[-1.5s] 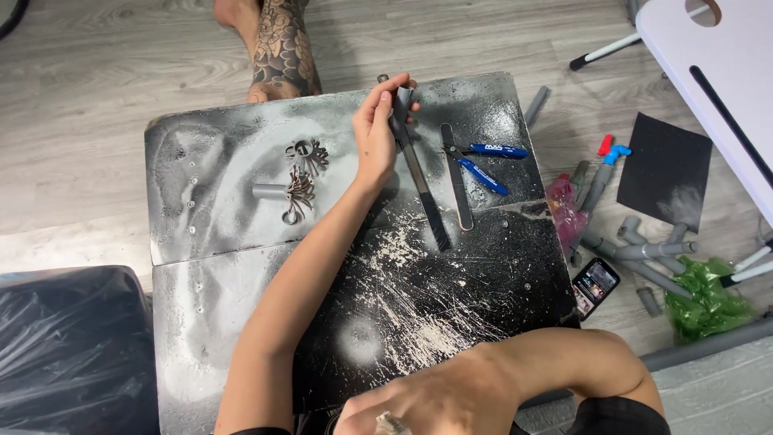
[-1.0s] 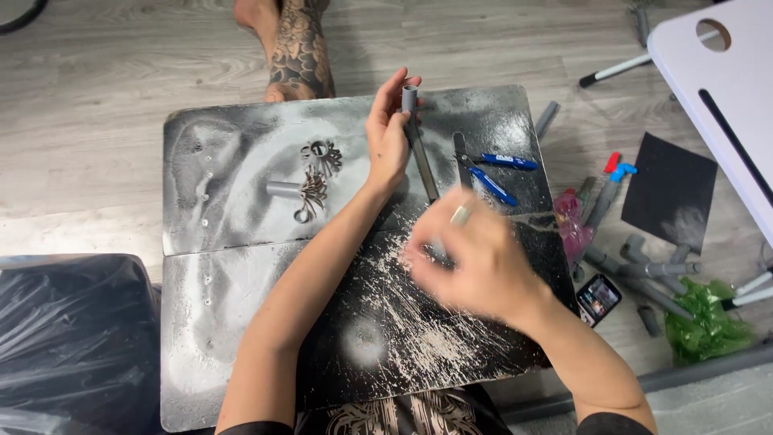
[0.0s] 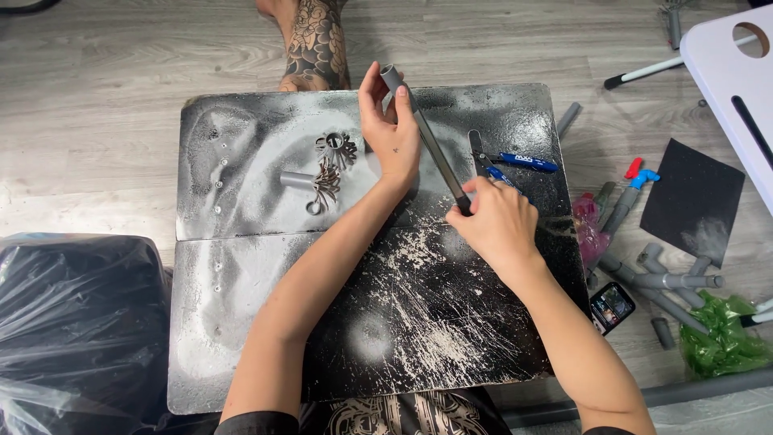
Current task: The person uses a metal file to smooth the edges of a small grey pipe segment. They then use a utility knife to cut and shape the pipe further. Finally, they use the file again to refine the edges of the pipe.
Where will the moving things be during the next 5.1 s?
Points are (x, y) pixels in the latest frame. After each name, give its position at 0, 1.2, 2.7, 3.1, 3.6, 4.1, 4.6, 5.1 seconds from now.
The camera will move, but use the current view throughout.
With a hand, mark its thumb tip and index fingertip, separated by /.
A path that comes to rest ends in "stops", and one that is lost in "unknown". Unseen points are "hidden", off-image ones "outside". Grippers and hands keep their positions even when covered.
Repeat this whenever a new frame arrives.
short grey pipe segment: (393, 81) (456, 92) (460, 100) (457, 98) (458, 98) (458, 97) (459, 99) (454, 105)
long metal blade with black handle: (436, 151) (494, 78) (472, 92) (466, 92) (464, 92) (467, 91) (469, 89) (458, 103)
left hand: (402, 91)/(377, 64) (449, 106)/(422, 57) (453, 102)/(462, 79) (450, 98)/(465, 86) (450, 97)/(470, 87) (451, 97)/(471, 105) (455, 97)/(473, 99) (444, 93)/(455, 117)
right hand: (458, 210)/(470, 192) (500, 154)/(489, 162) (478, 166)/(465, 182) (475, 170)/(464, 185) (470, 171)/(466, 181) (481, 166)/(470, 184) (482, 168)/(467, 188) (474, 171)/(468, 193)

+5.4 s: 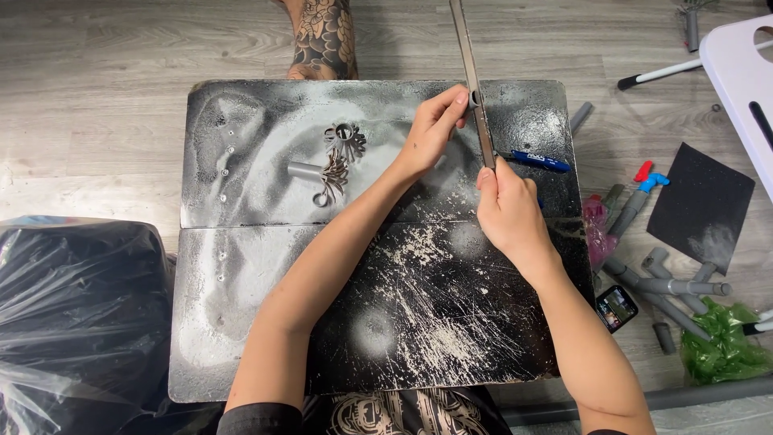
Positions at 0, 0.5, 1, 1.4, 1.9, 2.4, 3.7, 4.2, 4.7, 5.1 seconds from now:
short grey pipe segment: (472, 100) (473, 98) (489, 105) (488, 107) (493, 112) (493, 107) (490, 103) (494, 106) (405, 179) (390, 207)
long metal blade with black handle: (476, 94) (480, 89) (505, 82) (504, 84) (506, 83) (508, 90) (503, 93) (506, 91) (399, 142) (386, 176)
left hand: (466, 90)/(468, 119) (471, 90)/(473, 118) (483, 107)/(492, 129) (481, 105)/(498, 121) (480, 107)/(484, 127) (482, 105)/(484, 126) (480, 105)/(483, 127) (485, 109)/(485, 128) (406, 185)/(420, 189) (383, 210)/(398, 225)
right hand: (489, 168)/(481, 189) (493, 166)/(485, 187) (493, 158)/(478, 176) (499, 159)/(481, 177) (498, 159)/(487, 175) (499, 164)/(486, 178) (492, 163)/(480, 177) (494, 165)/(483, 179) (444, 210)/(448, 236) (426, 246)/(425, 272)

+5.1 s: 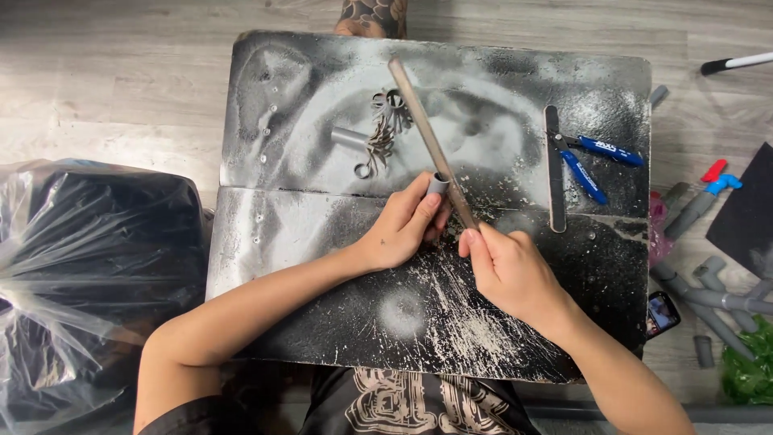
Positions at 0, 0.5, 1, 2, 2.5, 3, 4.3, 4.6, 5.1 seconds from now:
short grey pipe segment: (437, 187) (429, 165) (432, 165) (448, 189) (428, 166) (429, 165) (438, 171) (443, 172) (428, 160)
long metal blade with black handle: (436, 153) (444, 160) (444, 147) (450, 129) (440, 156) (439, 146) (446, 141) (450, 137) (440, 155)
left hand: (430, 190)/(444, 207) (428, 173)/(445, 191) (434, 177)/(453, 192) (444, 189)/(455, 201) (425, 173)/(445, 192) (431, 176)/(451, 191) (429, 174)/(445, 191) (433, 174)/(451, 190) (427, 167)/(446, 184)
right hand: (472, 233)/(467, 260) (473, 236)/(458, 263) (473, 226)/(458, 252) (470, 219)/(456, 243) (463, 233)/(449, 255) (465, 225)/(453, 248) (466, 226)/(452, 251) stops

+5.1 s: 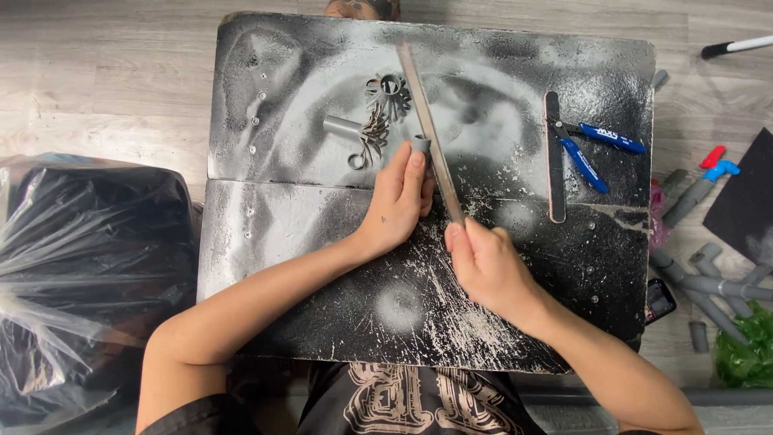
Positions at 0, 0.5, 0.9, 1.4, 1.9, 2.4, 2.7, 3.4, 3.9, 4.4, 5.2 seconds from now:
short grey pipe segment: (422, 150) (423, 155) (412, 143) (443, 177) (447, 175) (425, 159) (438, 165) (447, 175) (436, 165) (441, 171) (441, 171)
long metal blade with black handle: (434, 145) (434, 137) (426, 151) (442, 126) (452, 124) (435, 135) (443, 133) (474, 110) (465, 114) (439, 134) (436, 141)
left hand: (421, 157)/(441, 175) (423, 165)/(441, 182) (406, 152)/(429, 174) (431, 173)/(446, 189) (443, 179)/(458, 187) (419, 152)/(449, 156) (436, 172)/(453, 154) (437, 174)/(452, 141) (439, 176)/(440, 146) (440, 180)/(436, 162) (444, 182)/(440, 163)
right hand: (462, 221)/(452, 246) (458, 220)/(448, 243) (454, 230)/(445, 254) (463, 214)/(452, 241) (469, 208)/(457, 237) (461, 222)/(448, 243) (478, 210)/(467, 232) (500, 194)/(483, 216) (495, 201)/(475, 218) (481, 209)/(472, 223) (474, 214)/(479, 232)

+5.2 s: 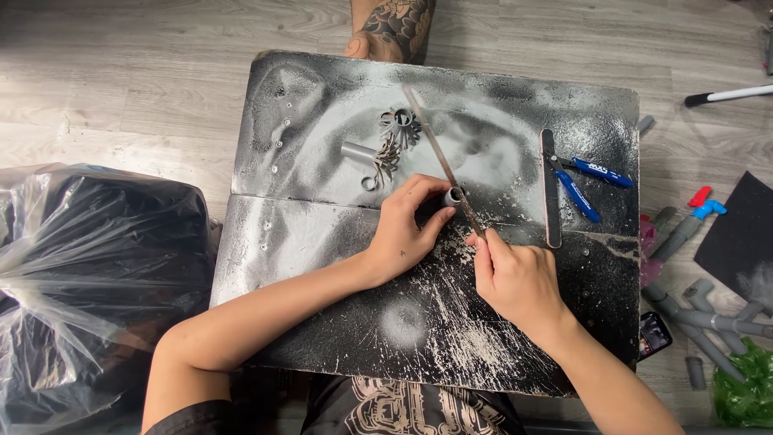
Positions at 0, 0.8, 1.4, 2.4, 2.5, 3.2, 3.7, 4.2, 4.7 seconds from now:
short grey pipe segment: (451, 197) (463, 188) (479, 175) (525, 149) (513, 159) (482, 189) (434, 262) hidden hidden
long metal blade with black handle: (447, 169) (461, 162) (480, 155) (538, 124) (522, 140) (542, 122) (453, 172) (449, 199) (440, 202)
black emery file: (551, 188) (551, 188) (551, 188) (551, 188) (551, 188) (551, 188) (551, 188) (549, 186) (535, 188)
left hand: (453, 207)/(450, 190) (441, 204)/(433, 187) (440, 202)/(436, 187) (443, 202)/(454, 189) (443, 203)/(454, 189) (443, 205)/(453, 186) (453, 221)/(460, 218) (457, 267)/(481, 264) (453, 273)/(450, 270)
right hand: (480, 237)/(484, 255) (492, 233)/(480, 244) (502, 226)/(500, 240) (544, 205)/(535, 222) (536, 208)/(528, 227) (538, 211)/(525, 226) (496, 229)/(489, 240) (547, 217)/(558, 202) (550, 207)/(550, 181)

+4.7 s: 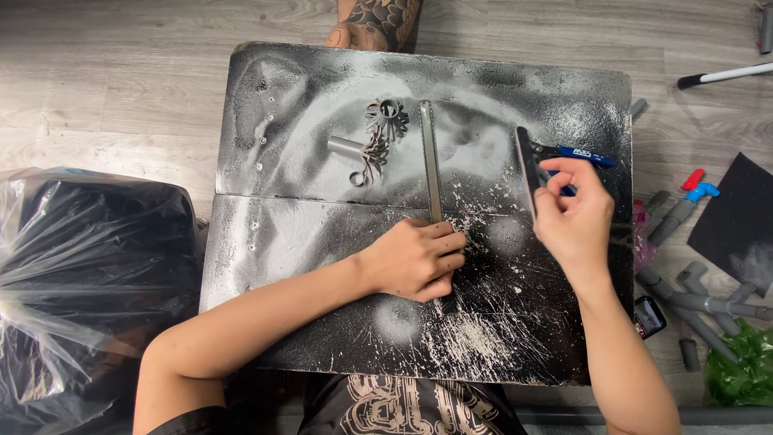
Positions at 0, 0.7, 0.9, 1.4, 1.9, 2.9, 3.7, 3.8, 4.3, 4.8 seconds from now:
long metal blade with black handle: (434, 193) (411, 193) stops
black emery file: (529, 176) (436, 210) (485, 183) (460, 192) (509, 196) (535, 159) (507, 159) (457, 193) (476, 173) (543, 138)
right hand: (545, 194)/(544, 168) (460, 231)/(451, 216) (490, 198)/(486, 182) (468, 217)/(459, 206) (498, 212)/(520, 200) (540, 181)/(541, 163) (515, 184)/(516, 171) (480, 205)/(476, 193) (494, 186)/(490, 176) (557, 165)/(558, 152)

